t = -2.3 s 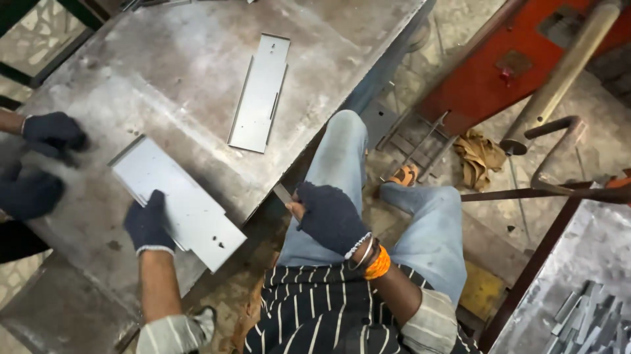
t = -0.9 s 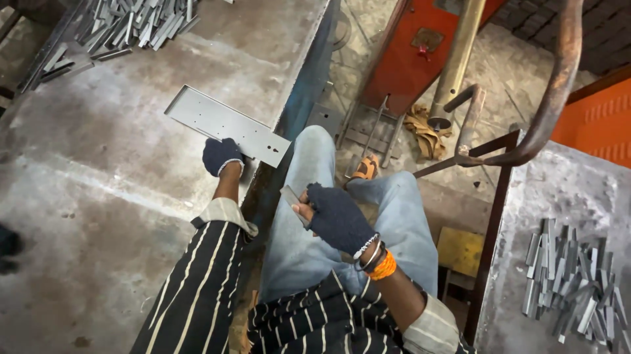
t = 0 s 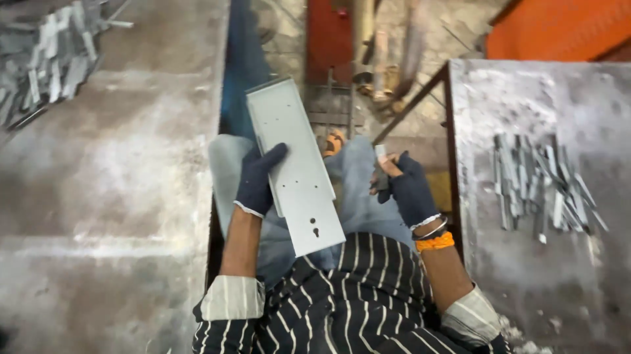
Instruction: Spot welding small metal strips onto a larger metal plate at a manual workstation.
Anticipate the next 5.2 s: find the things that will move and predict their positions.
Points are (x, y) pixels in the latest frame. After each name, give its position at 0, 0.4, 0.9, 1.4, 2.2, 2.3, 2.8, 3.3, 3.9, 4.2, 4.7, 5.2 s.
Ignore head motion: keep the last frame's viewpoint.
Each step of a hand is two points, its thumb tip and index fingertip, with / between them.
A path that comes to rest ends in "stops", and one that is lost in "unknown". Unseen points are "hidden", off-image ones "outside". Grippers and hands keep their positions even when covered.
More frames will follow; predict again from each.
gray metal plate with holes: (294, 167) (399, 168) (421, 169) (421, 169) (371, 158) (368, 157) (369, 156) (364, 156) (370, 144) (383, 145) (381, 145) (377, 140)
small narrow metal strip: hidden hidden hidden hidden (371, 161) (367, 165) (393, 151) (387, 144) (394, 122) (400, 109) (400, 112) (398, 104)
left hand: (281, 148)/(282, 139) (367, 155)/(368, 145) (378, 162)/(378, 153) (382, 162)/(383, 152) (359, 175)/(361, 166) (360, 173)/(360, 165) (357, 172)/(351, 160) (351, 176)/(347, 164) (352, 159)/(343, 139) (358, 139)/(355, 121) (361, 139)/(359, 125) (359, 130)/(356, 111)
right hand: (382, 159)/(378, 168) (468, 169)/(482, 175) (486, 174)/(494, 179) (496, 170)/(504, 174) (381, 169)/(383, 165) (376, 175)/(378, 170) (393, 159)/(411, 153) (387, 160)/(393, 141) (392, 144)/(402, 157) (400, 127)/(409, 134) (399, 129)/(411, 135) (395, 128)/(410, 144)

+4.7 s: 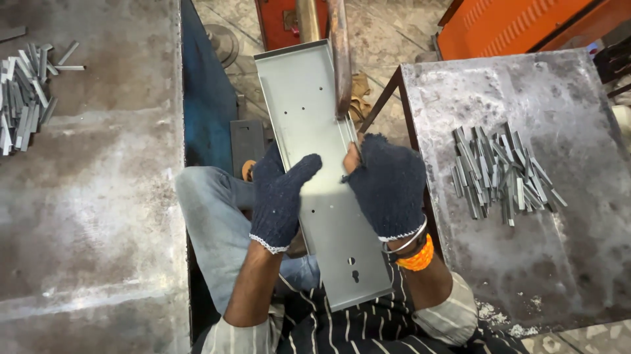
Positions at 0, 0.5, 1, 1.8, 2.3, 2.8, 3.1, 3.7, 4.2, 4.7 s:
gray metal plate with holes: (321, 173) (318, 166) (310, 130) (291, 147) (160, 271) outside outside stops
gray metal plate with holes: hidden hidden hidden (47, 223) (47, 223) (47, 223) (54, 226) (122, 217) (126, 224) (172, 195)
flat metal bar: hidden hidden hidden hidden (187, 242) (165, 263) (171, 249) (185, 234) (190, 226) (224, 187)
small narrow metal strip: (347, 133) (343, 125) (339, 110) hidden hidden hidden hidden hidden hidden hidden
left hand: (314, 162)/(312, 147) (311, 153)/(307, 134) (301, 116)/(302, 100) (285, 136)/(279, 123) (139, 270)/(133, 267) (91, 351)/outside (141, 219)/(108, 223) (134, 219)/(124, 243) (115, 227)/(94, 238) (148, 173)/(154, 173)
right hand: (348, 148)/(360, 153) (343, 149)/(360, 161) (347, 165)/(357, 161) (316, 140)/(337, 151) (198, 246)/(210, 240) (166, 263)/(176, 261) (174, 250)/(185, 249) (190, 236)/(198, 236) (194, 229)/(203, 229) (228, 193)/(232, 194)

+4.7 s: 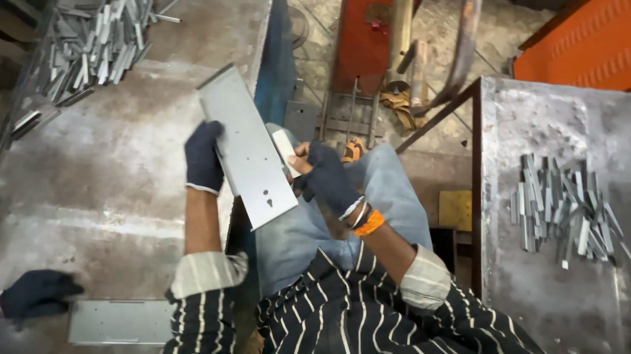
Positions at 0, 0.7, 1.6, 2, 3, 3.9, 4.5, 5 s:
gray metal plate with holes: (246, 147) (410, 184) (501, 163) (479, 167) (430, 151) (432, 135) (461, 138) (459, 139)
small narrow metal strip: hidden hidden (458, 172) (459, 164) (429, 146) (434, 133) (462, 114) hidden
left hand: (215, 127)/(219, 127) (376, 151)/(380, 156) (447, 165)/(446, 163) (427, 173)/(426, 168) (390, 165)/(383, 156) (393, 155)/(374, 136) (421, 131)/(414, 109) (423, 138)/(416, 119)
right hand: (290, 158)/(292, 161) (496, 187)/(502, 194) (456, 186)/(468, 182) (465, 170)/(470, 170) (430, 164)/(433, 142) (431, 153)/(441, 130) (456, 132)/(470, 145) (458, 136)/(467, 144)

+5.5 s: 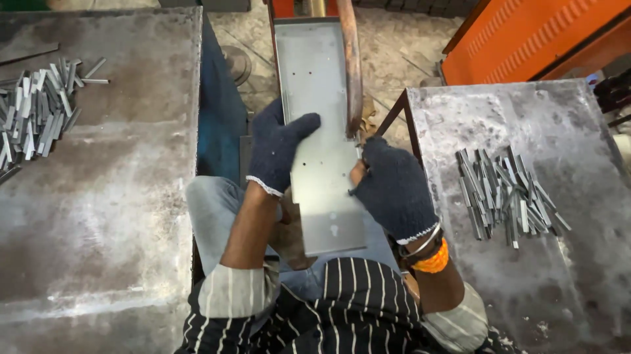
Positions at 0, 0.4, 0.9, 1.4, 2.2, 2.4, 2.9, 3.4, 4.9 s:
gray metal plate with holes: (319, 138) (319, 140) (321, 162) (236, 221) outside outside outside outside hidden
gray metal plate with holes: hidden hidden (113, 230) (113, 230) (113, 230) (113, 230) (120, 230) (141, 245) (433, 194)
flat metal bar: hidden hidden hidden hidden (191, 289) (193, 288) (202, 270) (209, 257) hidden
left hand: (314, 120)/(312, 103) (314, 124)/(313, 107) (315, 146)/(312, 127) (239, 201)/(207, 174) outside (129, 331)/(114, 329) (170, 224)/(148, 224) (143, 255)/(116, 274) (404, 178)/(406, 173)
right hand: (357, 166)/(368, 165) (352, 176)/(362, 176) (357, 195)/(365, 195) (273, 191)/(288, 194) (200, 292)/(210, 287) (200, 289)/(212, 283) (212, 271)/(219, 267) (216, 259)/(224, 259) (474, 183)/(485, 183)

